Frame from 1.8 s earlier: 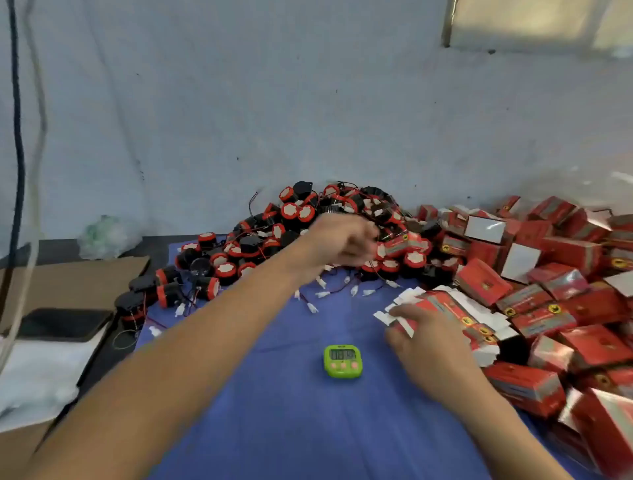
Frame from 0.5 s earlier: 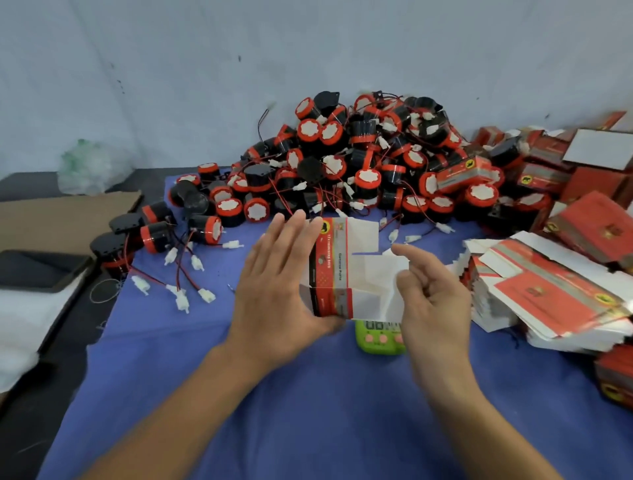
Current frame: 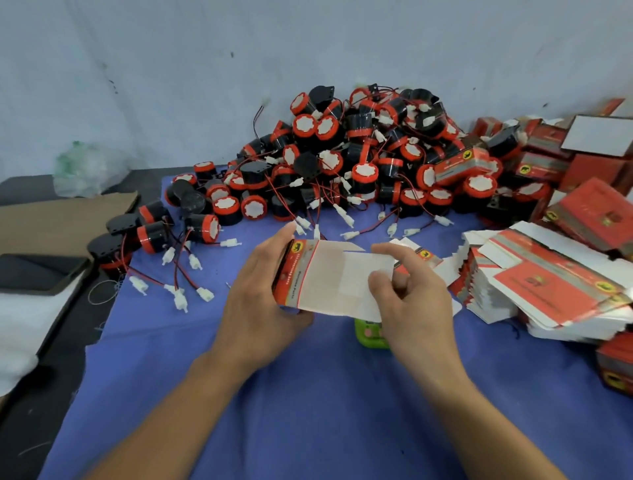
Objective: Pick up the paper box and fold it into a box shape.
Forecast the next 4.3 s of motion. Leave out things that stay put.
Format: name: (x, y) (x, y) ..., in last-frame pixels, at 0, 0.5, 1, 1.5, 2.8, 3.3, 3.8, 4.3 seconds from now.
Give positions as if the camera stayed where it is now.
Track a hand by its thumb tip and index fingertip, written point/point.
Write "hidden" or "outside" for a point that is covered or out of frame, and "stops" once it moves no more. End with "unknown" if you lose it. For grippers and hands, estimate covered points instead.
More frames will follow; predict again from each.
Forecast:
red and white paper box: (331, 279) (346, 250) (288, 260) (330, 275) (327, 307) (335, 305) (330, 306) (340, 297)
green digital timer: (371, 335) (371, 335) (370, 327) (476, 306) (451, 303) stops
left hand: (317, 307)/(290, 227) (313, 278)/(302, 249) (261, 253)/(263, 248) (319, 294)/(314, 235) (302, 321)/(347, 273) (326, 275)/(335, 279) (329, 333)/(352, 269) (324, 279)/(336, 268)
right hand: (379, 271)/(369, 254) (391, 268)/(398, 252) (361, 284)/(375, 264) (386, 286)/(384, 231) (346, 278)/(340, 283) (338, 319)/(328, 277) (345, 328)/(341, 274) (356, 295)/(345, 265)

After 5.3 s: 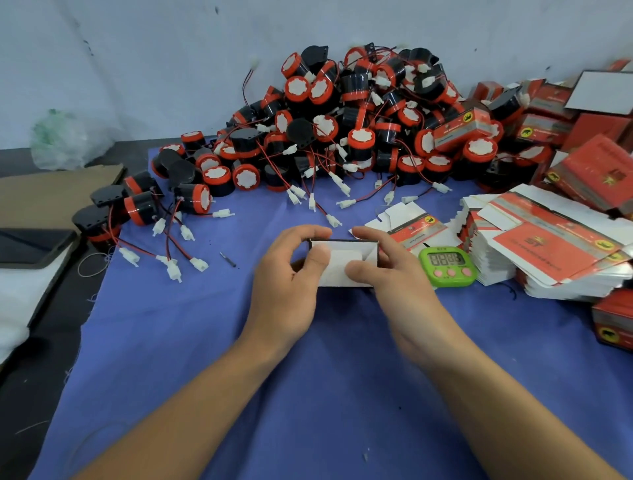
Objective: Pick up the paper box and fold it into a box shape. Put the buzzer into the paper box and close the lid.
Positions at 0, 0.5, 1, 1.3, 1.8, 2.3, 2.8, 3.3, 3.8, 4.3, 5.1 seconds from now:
red and white paper box: (341, 263) (337, 262) (340, 255) (315, 225) (336, 245) (330, 252) (334, 251) (335, 252) (329, 265) (339, 267) (339, 266)
red and black wired buzzer: (361, 143) (361, 143) (361, 143) (361, 143) (361, 143) (361, 143) (351, 142) (364, 190) (355, 232) (340, 254) (324, 262)
left hand: (322, 246)/(333, 232) (330, 257)/(323, 220) (342, 267)/(319, 207) (339, 261)/(328, 236) (333, 286)/(324, 269) (301, 236)/(301, 224) (302, 232)/(310, 232) (306, 235)/(306, 227) (313, 241)/(331, 245) (310, 253)/(335, 255) (335, 260)/(328, 228)
right hand: (346, 270)/(348, 230) (341, 271)/(351, 228) (353, 260)/(357, 226) (338, 259)/(338, 233) (340, 272)/(344, 228) (377, 211)/(368, 163) (330, 165)/(343, 134) (361, 212)/(342, 197) (327, 246)/(339, 207) (313, 273)/(346, 236) (353, 272)/(361, 269)

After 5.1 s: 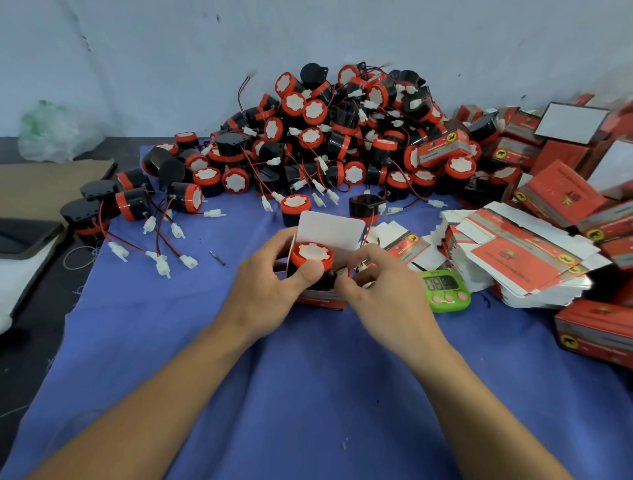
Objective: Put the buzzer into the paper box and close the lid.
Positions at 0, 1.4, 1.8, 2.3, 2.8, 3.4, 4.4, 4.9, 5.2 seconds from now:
red and white paper box: (326, 267) (305, 257) (312, 269) (315, 269) (321, 282) (323, 268) (336, 284) (328, 272) (329, 274)
red and black wired buzzer: (313, 262) (374, 325) (346, 326) (381, 287) (323, 270) (312, 278) (323, 286) (320, 281) (318, 281)
left hand: (323, 260)/(317, 231) (302, 237)/(291, 232) (283, 231)/(300, 251) (290, 237)/(298, 259) (278, 234)/(314, 247) (326, 276)/(320, 243) (338, 286)/(338, 246) (331, 273)/(316, 249) (328, 276)/(318, 244)
right hand: (339, 273)/(346, 271) (368, 272)/(335, 269) (364, 273)/(332, 259) (396, 248)/(383, 242) (372, 262)/(350, 273) (344, 275)/(351, 294) (379, 244)/(358, 229) (358, 247)/(351, 221) (349, 264)/(352, 258)

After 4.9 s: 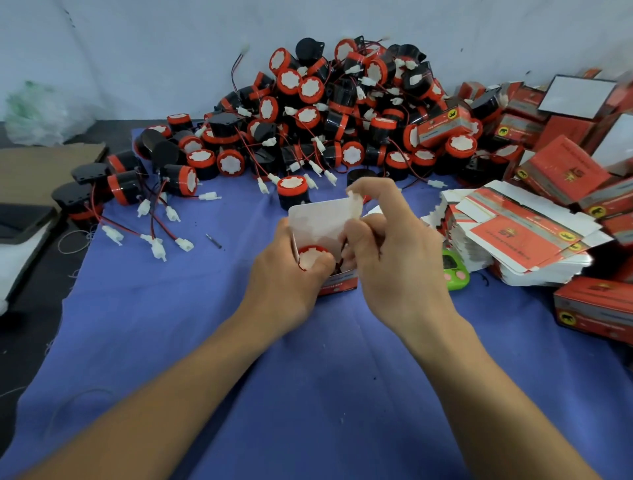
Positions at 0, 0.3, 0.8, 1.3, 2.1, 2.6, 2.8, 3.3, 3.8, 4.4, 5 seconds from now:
red and white paper box: (324, 252) (325, 255) (330, 259) (332, 258) (334, 261) (333, 262) (333, 262) (336, 274) (337, 269) (334, 272) (331, 255)
red and black wired buzzer: (315, 260) (314, 261) (318, 262) (326, 264) (328, 265) (332, 264) (331, 264) hidden hidden hidden hidden
left hand: (328, 253)/(313, 230) (324, 257)/(314, 225) (330, 261)/(329, 231) (325, 258)/(329, 233) (327, 259)/(332, 236) (329, 258)/(333, 234) (329, 259)/(332, 233) (331, 267)/(334, 252) (331, 283)/(333, 251) (323, 272)/(330, 248) (313, 256)/(319, 244)
right hand: (354, 225)/(346, 198) (346, 244)/(349, 237) (353, 246)/(356, 264) (350, 250)/(355, 274) (344, 249)/(341, 251) (334, 264)/(331, 238) (341, 261)/(333, 238) (352, 266)/(334, 250) (349, 283)/(335, 253) (349, 267)/(338, 249) (348, 254)/(335, 241)

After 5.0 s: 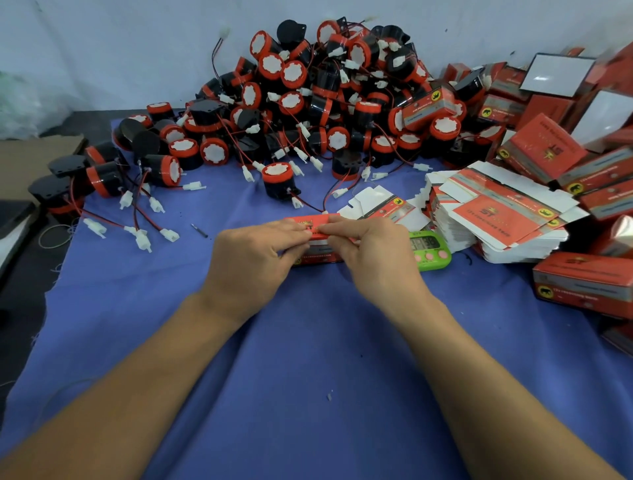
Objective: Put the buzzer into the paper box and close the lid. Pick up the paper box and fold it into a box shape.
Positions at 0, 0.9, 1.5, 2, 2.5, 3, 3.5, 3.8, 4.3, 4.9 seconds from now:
red and white paper box: (386, 210) (386, 210) (386, 210) (386, 210) (354, 210) (324, 204) (338, 258) (350, 210) (306, 208) (296, 209)
left hand: (299, 241)/(305, 230) (287, 257)/(303, 235) (320, 273)/(328, 221) (312, 244)/(314, 204) (305, 242)/(306, 208) (281, 212)/(272, 174) (283, 214)/(273, 178) (248, 199)/(242, 186) (268, 203)/(274, 180) (280, 181)/(287, 187)
right hand: (334, 238)/(321, 226) (336, 246)/(322, 230) (321, 271)/(324, 231) (384, 186)/(394, 157) (358, 228)/(363, 231) (353, 197)/(341, 191) (363, 207)/(356, 226) (390, 193)/(381, 189) (352, 212)/(346, 202) (355, 199)/(349, 199)

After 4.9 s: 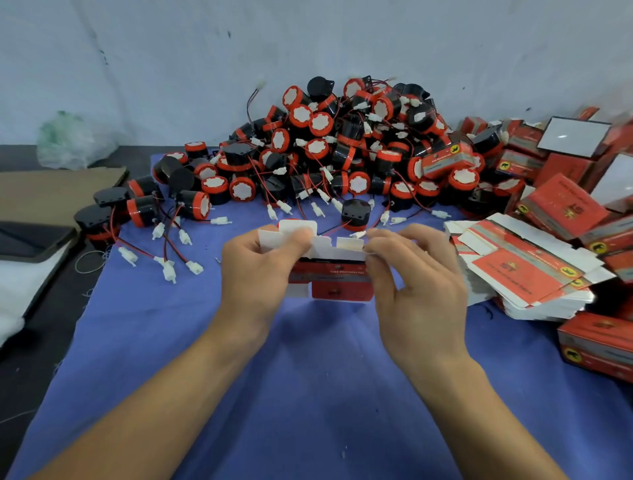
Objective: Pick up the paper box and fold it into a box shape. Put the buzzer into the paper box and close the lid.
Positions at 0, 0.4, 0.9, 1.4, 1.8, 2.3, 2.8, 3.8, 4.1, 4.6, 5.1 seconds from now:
red and white paper box: (326, 263) (312, 276) (333, 279) (324, 280) (341, 280) (337, 293) (340, 292) (307, 269) (261, 253) (282, 250) (342, 296)
red and black wired buzzer: (290, 233) (290, 233) (290, 233) (290, 233) (290, 233) (290, 233) (290, 233) (290, 233) (290, 233) (354, 173) (329, 273)
left hand: (306, 228)/(313, 233) (302, 246)/(313, 218) (317, 255)/(331, 232) (312, 284)/(327, 238) (316, 255)/(331, 230) (311, 289)/(337, 277) (329, 287)/(334, 246) (300, 305)/(308, 245) (250, 285)/(252, 247) (274, 286)/(278, 242) (329, 316)/(331, 264)
right hand: (378, 249)/(372, 248) (326, 280)/(321, 287) (339, 278)/(373, 215) (361, 252)/(330, 254) (356, 275)/(340, 254) (355, 284)/(343, 272) (356, 287)/(341, 253) (363, 270)/(354, 249) (312, 237)/(313, 204) (353, 181)/(365, 154) (328, 294)/(322, 244)

